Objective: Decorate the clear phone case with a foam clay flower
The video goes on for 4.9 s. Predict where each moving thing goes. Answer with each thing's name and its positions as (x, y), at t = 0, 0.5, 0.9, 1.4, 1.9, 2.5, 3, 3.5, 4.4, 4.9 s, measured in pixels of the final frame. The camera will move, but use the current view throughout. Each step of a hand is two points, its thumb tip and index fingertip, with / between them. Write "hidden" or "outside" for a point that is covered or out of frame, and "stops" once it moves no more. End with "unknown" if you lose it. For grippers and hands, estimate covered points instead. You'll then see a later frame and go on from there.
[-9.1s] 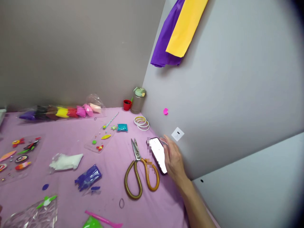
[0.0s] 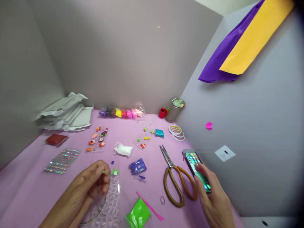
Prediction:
clear textured phone case with clay flower: (109, 203) (109, 203) (109, 203) (109, 203) (109, 203) (109, 203) (109, 203) (104, 202) (113, 193) (113, 194)
small piece of green foam clay: (104, 171) (107, 174) (105, 168) (105, 166) hidden hidden hidden (93, 194) (105, 177) (107, 180)
left hand: (107, 164)/(107, 178) (112, 172)/(109, 169) (107, 162)/(111, 173) (105, 163)/(110, 167) (107, 166)/(107, 172) (109, 167)/(105, 173) (87, 210)/(87, 207) (94, 201)/(93, 200) (104, 178)/(103, 180) (105, 180)/(104, 183)
right hand: (196, 178)/(196, 166) (140, 169)/(133, 167) (148, 166)/(141, 166) (144, 171)/(137, 171) (144, 173)/(137, 172) (132, 182)/(124, 185) (124, 200)/(117, 195) (115, 193)/(122, 175) (121, 185)/(127, 178) (120, 186)/(127, 181)

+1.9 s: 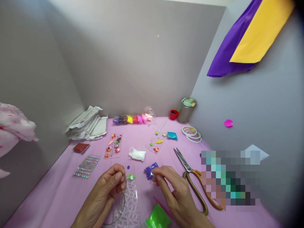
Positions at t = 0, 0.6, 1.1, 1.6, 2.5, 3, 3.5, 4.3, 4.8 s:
clear textured phone case with clay flower: (127, 203) (127, 203) (127, 203) (124, 204) (131, 196) (131, 197) (122, 193) (123, 192) (126, 189)
small piece of green foam clay: hidden hidden hidden (114, 197) (123, 181) (125, 184) (122, 179) (132, 182) (133, 182)
left hand: (124, 170)/(124, 177) (126, 171)/(123, 177) (110, 212)/(110, 209) (115, 203)/(115, 203) (122, 182)/(121, 183) (123, 183)/(123, 187) (120, 181)/(118, 185) (126, 183)/(129, 187) (128, 181)/(131, 185)
right hand: (159, 178)/(152, 176) (149, 187)/(141, 189) (143, 206)/(135, 199) (133, 197)/(138, 179) (138, 188)/(143, 182) (137, 190)/(143, 186) (126, 192)/(136, 188) (126, 192)/(137, 191) (126, 193)/(137, 191)

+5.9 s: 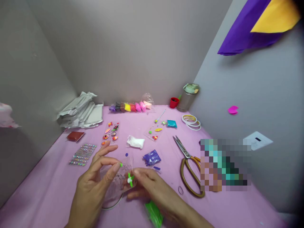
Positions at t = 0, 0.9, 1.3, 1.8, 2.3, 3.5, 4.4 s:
clear textured phone case with clay flower: (116, 182) (118, 179) (116, 178) (120, 177) (122, 175) (126, 174) (126, 175)
small piece of green foam clay: (121, 165) (135, 174) stops
left hand: (117, 163)/(117, 169) (132, 170)/(131, 178) (132, 171)/(132, 178) (133, 176)/(135, 167) (133, 178)/(139, 177) (130, 179)/(137, 176) (130, 181)/(133, 176)
right hand: (130, 173)/(126, 186) (134, 177)/(134, 176) (134, 175)/(135, 180) (137, 175)/(138, 180) (137, 175)/(138, 181) (148, 161)/(145, 171) (232, 164)/(228, 153)

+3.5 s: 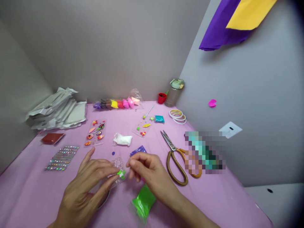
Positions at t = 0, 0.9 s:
right hand: (131, 158)/(129, 169) (211, 152)/(208, 143)

